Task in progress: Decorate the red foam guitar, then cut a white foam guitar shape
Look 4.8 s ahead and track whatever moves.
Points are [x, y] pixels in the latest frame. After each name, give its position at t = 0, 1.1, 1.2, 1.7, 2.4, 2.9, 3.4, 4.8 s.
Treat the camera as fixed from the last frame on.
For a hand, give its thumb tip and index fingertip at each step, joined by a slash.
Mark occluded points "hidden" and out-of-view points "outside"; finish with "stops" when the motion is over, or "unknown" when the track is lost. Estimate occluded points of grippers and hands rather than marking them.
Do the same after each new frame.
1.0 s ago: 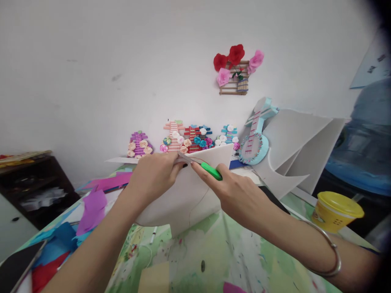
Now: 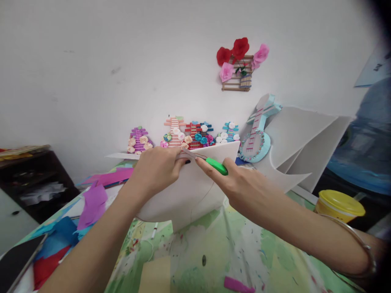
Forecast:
white foam board with red guitar outline: [187, 190] [188, 188] [188, 188] [188, 187] [186, 184] [183, 183] [185, 182] [186, 181]
green and black utility knife: [215, 165] [216, 163] [217, 164] [222, 165] [224, 162] [219, 160] [219, 158] [226, 162]
left hand: [183, 158]/[178, 160] [184, 158]/[174, 163] [184, 158]/[173, 163] [184, 157]/[173, 161] stops
right hand: [237, 181]/[200, 159] [240, 179]/[199, 158] [240, 180]/[201, 157] [244, 183]/[206, 160] [246, 178]/[210, 157] [236, 173]/[204, 153] [238, 172]/[204, 153] [240, 179]/[214, 158]

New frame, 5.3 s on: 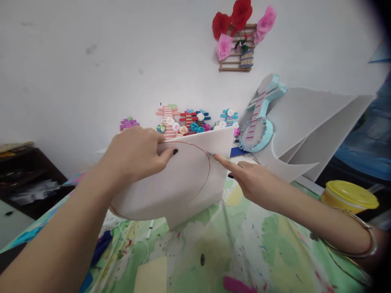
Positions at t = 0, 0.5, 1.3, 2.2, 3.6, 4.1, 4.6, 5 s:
white foam board with red guitar outline: [176, 178] [177, 181] [174, 184] [175, 187] [175, 182] [176, 182] [176, 181] [173, 180]
green and black utility knife: [220, 159] [224, 164] [219, 156] [218, 157] [221, 162] [222, 164] [224, 166] [218, 163]
left hand: [172, 149]/[157, 154] [189, 142]/[176, 150] [189, 140]/[174, 146] [192, 141]/[178, 146] [192, 142]/[179, 145] [192, 141]/[179, 146] [191, 140]/[177, 145] [188, 140]/[174, 144]
right hand: [241, 177]/[215, 155] [235, 180]/[220, 158] [227, 169]/[215, 156] [225, 171]/[217, 161] [224, 174]/[217, 158] [224, 175]/[218, 161] [227, 178]/[221, 166] [222, 174]/[216, 164]

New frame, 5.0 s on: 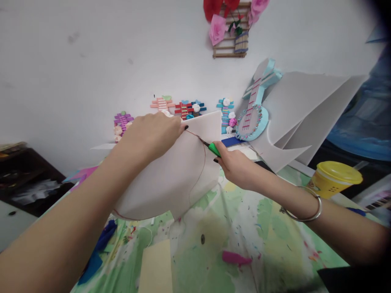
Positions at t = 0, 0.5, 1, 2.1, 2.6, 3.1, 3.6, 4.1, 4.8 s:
green and black utility knife: [215, 150] [220, 156] [221, 158] [216, 155] [219, 158] [219, 162] [217, 165] [216, 170] [216, 172]
right hand: [219, 160]/[213, 151] [223, 166]/[217, 156] [222, 168]/[217, 161] [219, 164]/[214, 158] [220, 168]/[217, 164] [220, 171]/[217, 168] [217, 173]/[215, 170] [215, 177]/[213, 174] [214, 179]/[212, 177]

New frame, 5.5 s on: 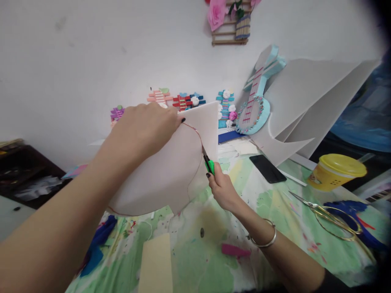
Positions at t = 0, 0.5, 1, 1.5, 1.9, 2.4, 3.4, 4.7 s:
white foam board with red guitar outline: [167, 160] [179, 150] [188, 156] [186, 156] [185, 157] [185, 156] [185, 157] [180, 156]
green and black utility knife: [211, 167] [218, 165] [227, 170] [224, 164] [225, 168] [226, 173] [224, 180] [220, 175]
left hand: [181, 121]/[167, 127] [193, 113]/[179, 115] [223, 124]/[205, 118] [219, 122]/[207, 117] [220, 122]/[207, 118] [220, 122]/[208, 117] [221, 123]/[211, 116] [214, 121]/[207, 114]
right hand: [209, 175]/[206, 171] [216, 174]/[214, 171] [227, 179]/[225, 177] [223, 172]/[222, 171] [223, 177]/[224, 178] [222, 181]/[223, 183] [221, 189]/[221, 189] [220, 181]/[220, 183]

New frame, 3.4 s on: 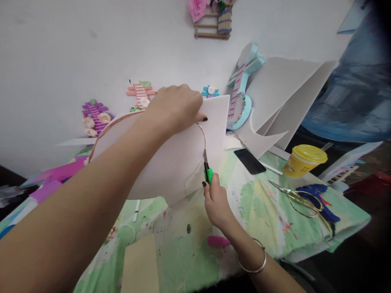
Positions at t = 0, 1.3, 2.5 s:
right hand: [206, 184]/[206, 184] [205, 176]/[205, 178] [204, 174]/[203, 177]

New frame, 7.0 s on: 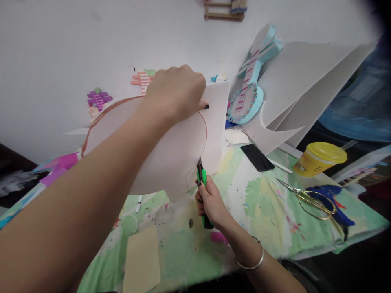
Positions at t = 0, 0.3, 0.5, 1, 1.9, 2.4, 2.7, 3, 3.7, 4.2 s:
green and black utility knife: hidden [201, 193] [200, 197] [197, 201] [200, 194] [196, 204] [194, 210] [195, 212] [192, 211] [205, 214]

